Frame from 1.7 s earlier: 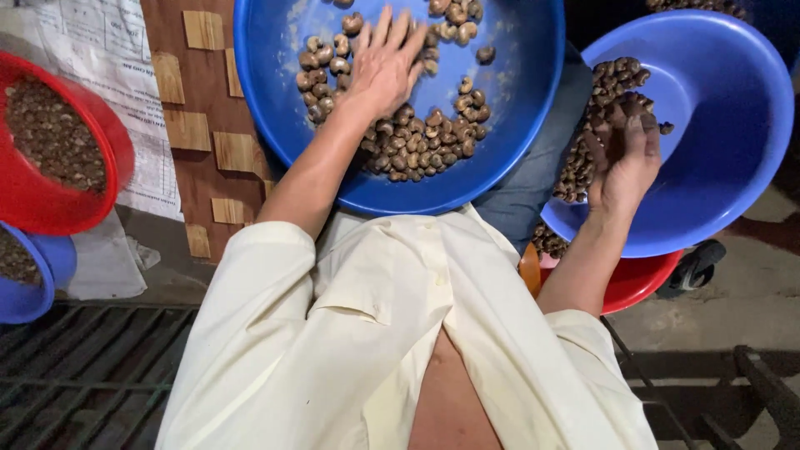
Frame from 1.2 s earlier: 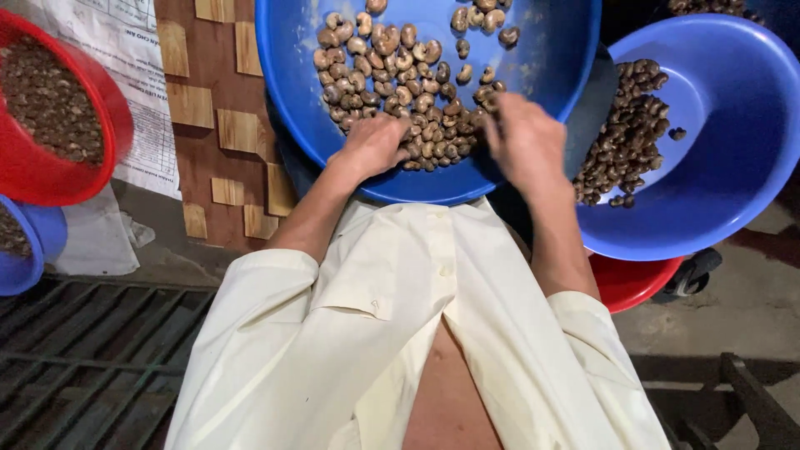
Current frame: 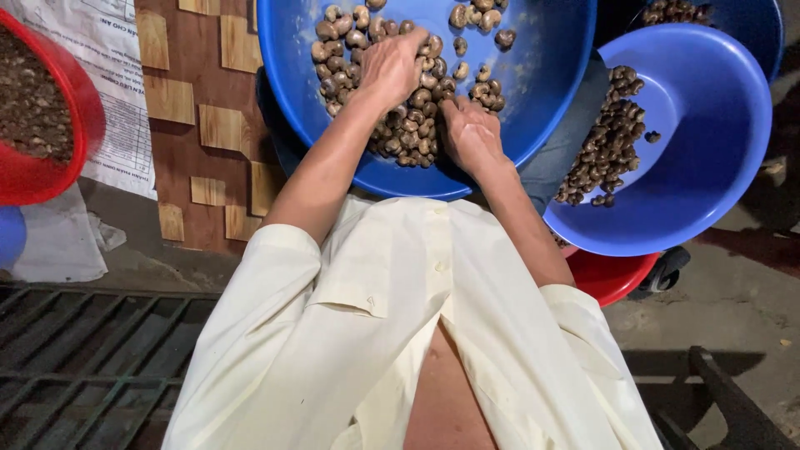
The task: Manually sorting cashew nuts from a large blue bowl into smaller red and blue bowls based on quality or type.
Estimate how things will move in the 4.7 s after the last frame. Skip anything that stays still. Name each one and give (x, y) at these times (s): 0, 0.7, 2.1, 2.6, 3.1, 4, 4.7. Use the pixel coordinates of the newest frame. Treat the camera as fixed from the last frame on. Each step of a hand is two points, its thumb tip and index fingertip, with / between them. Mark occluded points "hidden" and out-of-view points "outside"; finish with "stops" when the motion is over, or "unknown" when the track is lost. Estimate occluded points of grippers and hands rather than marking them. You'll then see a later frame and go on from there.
left hand: (409, 58)/(420, 39) (422, 40)/(421, 47) (437, 59)/(444, 52) (436, 65)/(441, 68) (442, 57)/(427, 90) (409, 13)/(412, 13) (408, 64)/(409, 33)
right hand: (453, 121)/(449, 108) (455, 123)/(452, 106) (475, 37)/(481, 35) (479, 53)/(488, 71) (475, 45)/(480, 51) (475, 58)/(489, 54) (451, 93)/(468, 80)

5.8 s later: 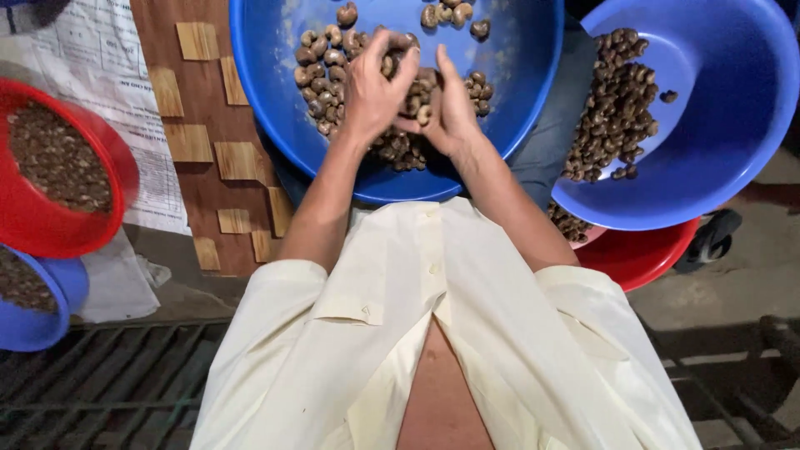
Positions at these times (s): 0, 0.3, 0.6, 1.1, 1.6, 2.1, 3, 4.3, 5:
handful of brown cashew nuts: (416, 94) (422, 97) (500, 81) (643, 106) hidden hidden hidden hidden hidden
left hand: (411, 56)/(406, 53) (432, 101)/(436, 75) (393, 102)/(391, 90) (410, 119)/(412, 95) (400, 64)/(403, 73) (414, 107)/(407, 83) (397, 78)/(394, 68) (377, 43)/(380, 40) (380, 47)/(384, 45)
right hand: (444, 51)/(405, 71) (439, 49)/(403, 63) (528, 40)/(497, 54) (685, 124)/(659, 108) (611, 60)/(613, 49) (457, 84)/(458, 67) (477, 26)/(466, 40) (419, 65)/(434, 50) (417, 48)/(423, 77)

